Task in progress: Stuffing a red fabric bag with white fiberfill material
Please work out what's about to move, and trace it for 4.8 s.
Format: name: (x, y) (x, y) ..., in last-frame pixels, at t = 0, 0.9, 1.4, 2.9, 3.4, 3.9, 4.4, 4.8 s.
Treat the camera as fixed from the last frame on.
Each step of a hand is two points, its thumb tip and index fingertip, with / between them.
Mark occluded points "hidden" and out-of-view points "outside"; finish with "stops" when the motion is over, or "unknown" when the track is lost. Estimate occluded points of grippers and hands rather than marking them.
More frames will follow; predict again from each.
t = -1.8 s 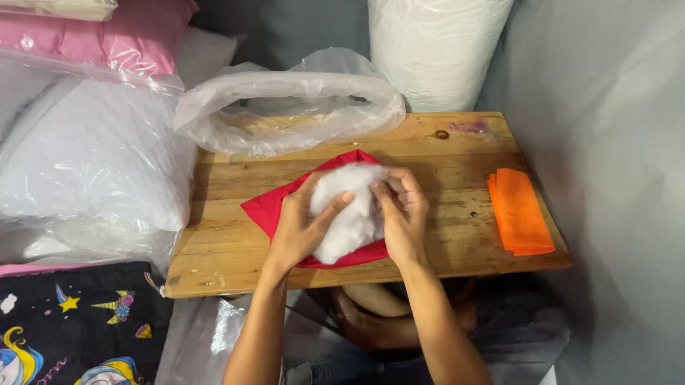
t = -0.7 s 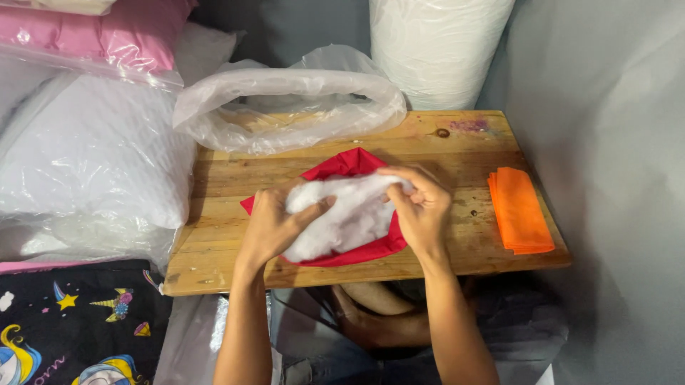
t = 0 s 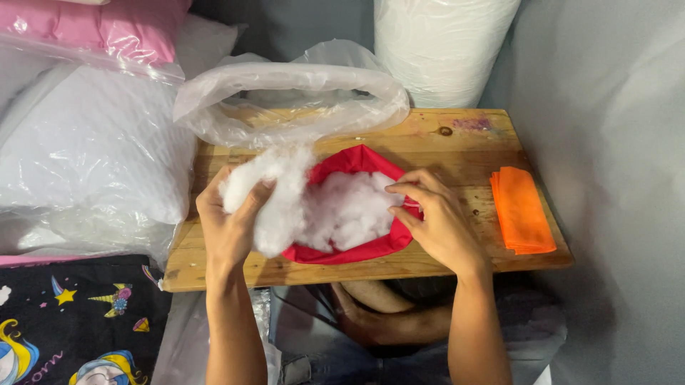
white fiberfill clump: (270, 196) (335, 218) (343, 216) (329, 188) (268, 143) (279, 144) (282, 144) (290, 148)
left hand: (273, 180)/(261, 179) (344, 197)/(342, 188) (346, 191)/(340, 199) (332, 162)/(323, 174) (273, 97)/(285, 111) (286, 105)/(293, 118) (292, 100)/(299, 113) (297, 107)/(304, 118)
right hand: (394, 212)/(386, 193) (363, 207)/(359, 192) (347, 216)/(356, 175) (369, 190)/(385, 184) (473, 180)/(486, 163) (349, 203)/(347, 181) (343, 228)/(331, 213) (332, 248)/(334, 255)

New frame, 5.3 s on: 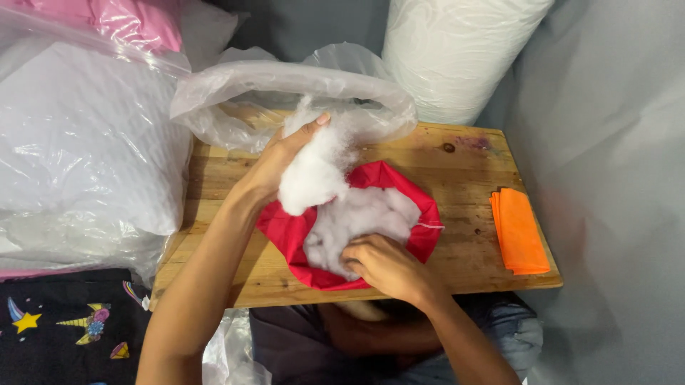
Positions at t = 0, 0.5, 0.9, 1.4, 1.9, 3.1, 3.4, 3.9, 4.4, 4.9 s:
white fiberfill clump: (315, 165) (358, 184) (356, 174) (360, 179) (362, 179) (345, 163) (355, 178) (304, 146) (301, 143) (306, 147)
left hand: (332, 118)/(331, 142) (370, 174)/(368, 158) (377, 178)/(367, 152) (383, 203)/(372, 167) (377, 205)/(374, 177) (367, 171)/(360, 155) (372, 191)/(369, 170) (310, 118)/(308, 114) (298, 115)/(301, 105) (307, 115)/(307, 107)
right hand: (346, 264)/(348, 268) (367, 214)/(398, 164) (398, 197)/(402, 193) (379, 208)/(383, 193) (397, 203)/(405, 201) (407, 195)/(420, 195) (372, 198)/(396, 163) (416, 210)/(419, 200) (396, 201)/(397, 184) (364, 201)/(355, 200)

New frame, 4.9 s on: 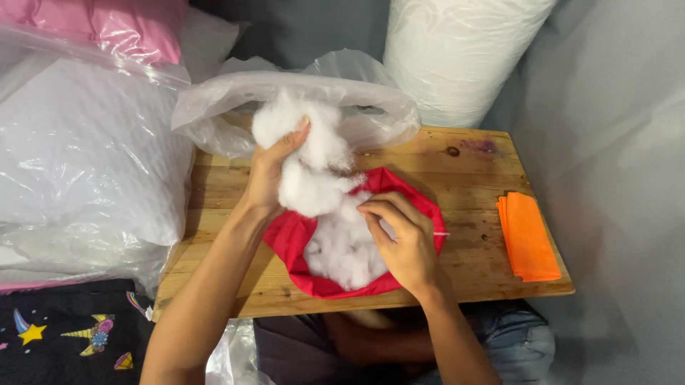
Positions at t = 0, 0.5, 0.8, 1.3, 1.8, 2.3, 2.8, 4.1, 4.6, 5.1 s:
white fiberfill clump: (307, 156) (313, 152) (313, 156) (365, 201) (335, 192) (310, 177) (317, 179) (365, 203) (364, 227) (314, 182)
left hand: (308, 125)/(308, 115) (317, 128)/(312, 115) (322, 125)/(317, 115) (384, 209)/(372, 213) (365, 161)/(354, 200) (335, 129)/(331, 153) (336, 125)/(331, 148) (366, 213)/(364, 210) (376, 232)/(363, 241) (332, 165)/(331, 179)
right hand: (366, 210)/(357, 209) (338, 228)/(336, 228) (332, 230)/(333, 227) (369, 236)/(424, 158) (440, 237)/(451, 213) (380, 217)/(373, 190) (344, 223)/(348, 207) (403, 227)/(423, 174) (392, 230)/(395, 221) (477, 201)/(486, 179)

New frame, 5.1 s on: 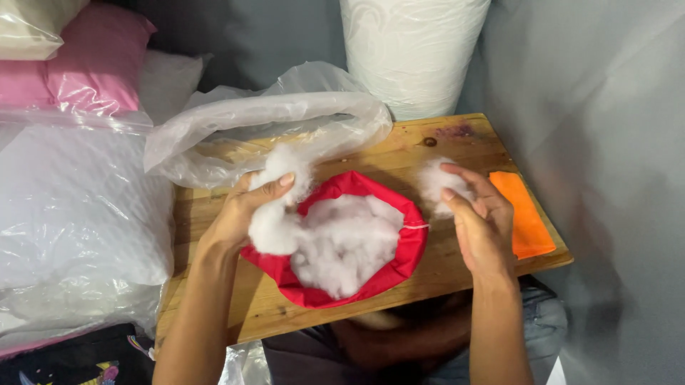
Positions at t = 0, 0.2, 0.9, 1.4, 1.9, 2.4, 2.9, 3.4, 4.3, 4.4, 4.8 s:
white fiberfill clump: (278, 200) (275, 201) (275, 198) (330, 218) (357, 216) (362, 216) (496, 197) (450, 216) (411, 219) (387, 216) (372, 219)
left hand: (292, 181)/(295, 194) (292, 176)/(291, 188) (293, 173)/(295, 181) (339, 234)/(331, 182) (346, 243)/(344, 199) (340, 208)/(335, 188) (301, 176)/(296, 169) (358, 291)/(367, 260) (325, 191)/(346, 177) (349, 233)/(353, 186) (345, 238)/(338, 212)
right hand: (443, 190)/(449, 166) (387, 215)/(375, 189) (347, 231)/(334, 222) (350, 232)/(363, 177) (382, 215)/(392, 205) (388, 229)/(396, 215) (500, 213)/(516, 187) (465, 227)/(469, 204) (420, 231)/(439, 232) (398, 230)/(410, 196) (360, 244)/(396, 180)

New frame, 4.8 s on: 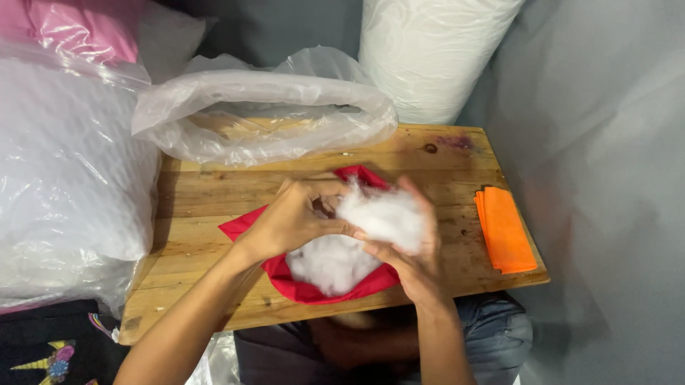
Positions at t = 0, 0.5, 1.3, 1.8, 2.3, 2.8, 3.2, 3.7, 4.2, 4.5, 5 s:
white fiberfill clump: (385, 217) (472, 214) (449, 224) (411, 225) (387, 230) (382, 227) (377, 221) (471, 222) (472, 228) (451, 230) (380, 230)
left hand: (358, 233)/(353, 206) (347, 190)/(333, 166) (309, 234)/(320, 240) (339, 226)/(365, 183) (360, 212)/(343, 213) (362, 225)/(363, 205) (374, 252)/(377, 188) (331, 168)/(338, 156) (358, 237)/(369, 208) (323, 235)/(332, 242) (377, 250)/(383, 193)
right hand: (369, 241)/(411, 181) (472, 219)/(485, 204) (448, 231)/(459, 211) (403, 226)/(415, 206) (400, 210)/(393, 211) (349, 246)/(381, 196) (391, 219)/(395, 211) (492, 230)/(480, 216) (491, 228)/(478, 216) (467, 226)/(456, 215) (379, 224)/(382, 216)

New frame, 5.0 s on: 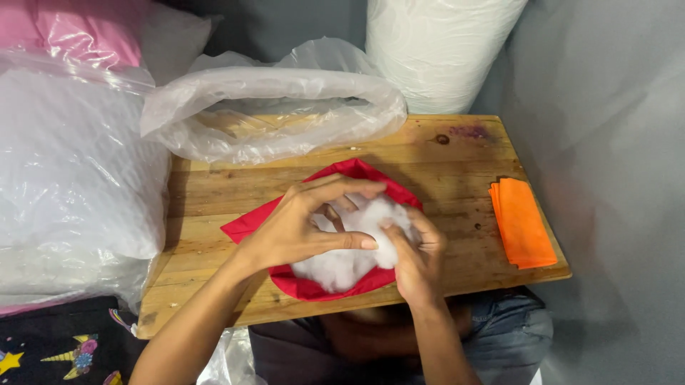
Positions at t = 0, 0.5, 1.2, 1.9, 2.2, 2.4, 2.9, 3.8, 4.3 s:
white fiberfill clump: (382, 227) (379, 216) (437, 222) (414, 230) (391, 228) (369, 223) (375, 219) (369, 215) (468, 236)
left hand: (376, 249)/(382, 190) (347, 186)/(345, 181) (298, 145)/(299, 150) (330, 246)/(332, 223) (337, 220)/(341, 210) (354, 237)/(360, 180) (355, 224)/(372, 199) (354, 202)/(360, 196) (328, 171)/(331, 150)
right hand: (383, 220)/(387, 212) (382, 221)/(391, 217) (444, 225)/(451, 230) (413, 233)/(424, 223) (391, 227)/(401, 219) (369, 229)/(384, 222) (375, 206)/(376, 202) (356, 226)/(369, 223) (467, 234)/(487, 223)

